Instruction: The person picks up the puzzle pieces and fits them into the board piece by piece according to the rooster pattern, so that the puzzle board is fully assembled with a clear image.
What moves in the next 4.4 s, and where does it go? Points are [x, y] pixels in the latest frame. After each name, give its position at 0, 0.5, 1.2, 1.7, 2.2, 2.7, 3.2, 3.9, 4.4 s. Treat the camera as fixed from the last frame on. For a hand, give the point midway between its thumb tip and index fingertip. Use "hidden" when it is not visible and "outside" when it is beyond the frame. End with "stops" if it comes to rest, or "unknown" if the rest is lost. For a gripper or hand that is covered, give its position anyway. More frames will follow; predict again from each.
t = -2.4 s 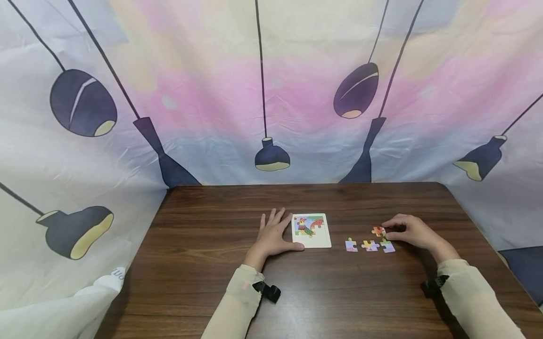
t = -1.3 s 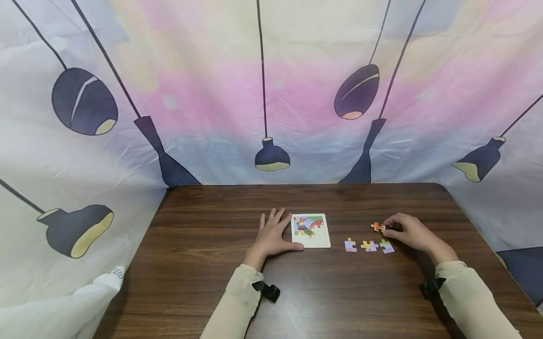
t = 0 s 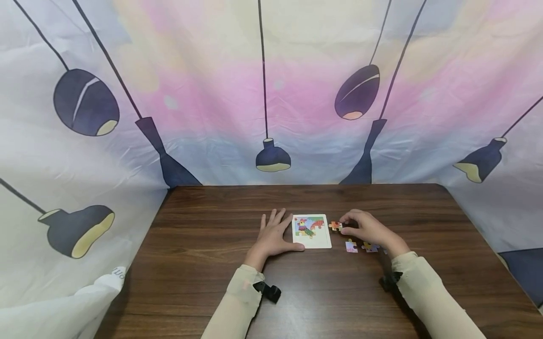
red-orange puzzle piece: [335, 226] [322, 229] stops
pink-purple corner puzzle piece: [351, 247] [351, 247] [351, 247] [351, 247] [351, 247] [351, 246] [351, 246] [350, 246] [338, 242]
right hand: [334, 228] [321, 231] [316, 232] [321, 229] [339, 231] [346, 244] [348, 249] [346, 249] [334, 245]

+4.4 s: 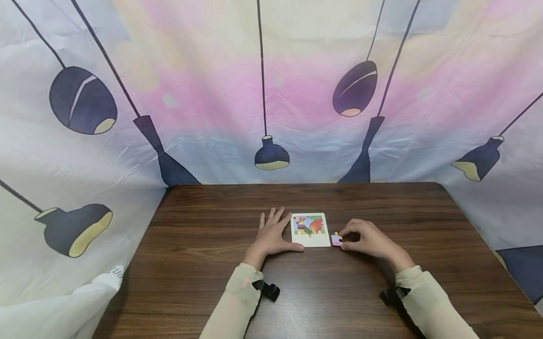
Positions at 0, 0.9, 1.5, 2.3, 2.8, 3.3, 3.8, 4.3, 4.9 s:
pink-purple corner puzzle piece: [337, 240] [303, 236] stops
right hand: [333, 243] [300, 237] [296, 240] [298, 236] [329, 229] [361, 240] [368, 246] stops

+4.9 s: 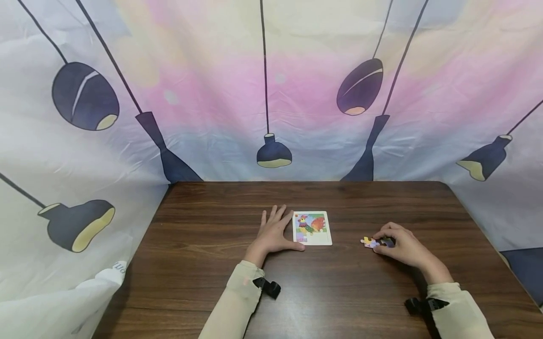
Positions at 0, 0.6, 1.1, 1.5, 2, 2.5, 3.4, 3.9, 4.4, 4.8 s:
yellow and purple puzzle piece: [369, 242] [354, 239] [336, 238] [322, 237] [312, 236] stops
right hand: [368, 245] [353, 242] [333, 241] [320, 240] [309, 239] [308, 238] [307, 244] [349, 234] [383, 238] [386, 245]

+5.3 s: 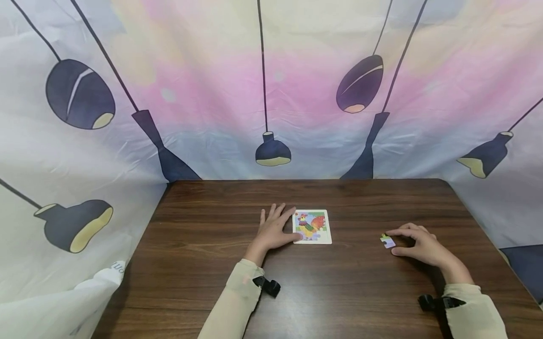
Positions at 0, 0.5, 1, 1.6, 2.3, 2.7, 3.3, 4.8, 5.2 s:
green and lavender corner puzzle piece: [388, 241] [388, 242] [388, 243] [389, 242] [384, 242] [384, 242] [377, 239] [323, 237] [323, 237]
right hand: [384, 245] [383, 245] [384, 245] [384, 244] [382, 243] [381, 245] [375, 241] [320, 238] [321, 238]

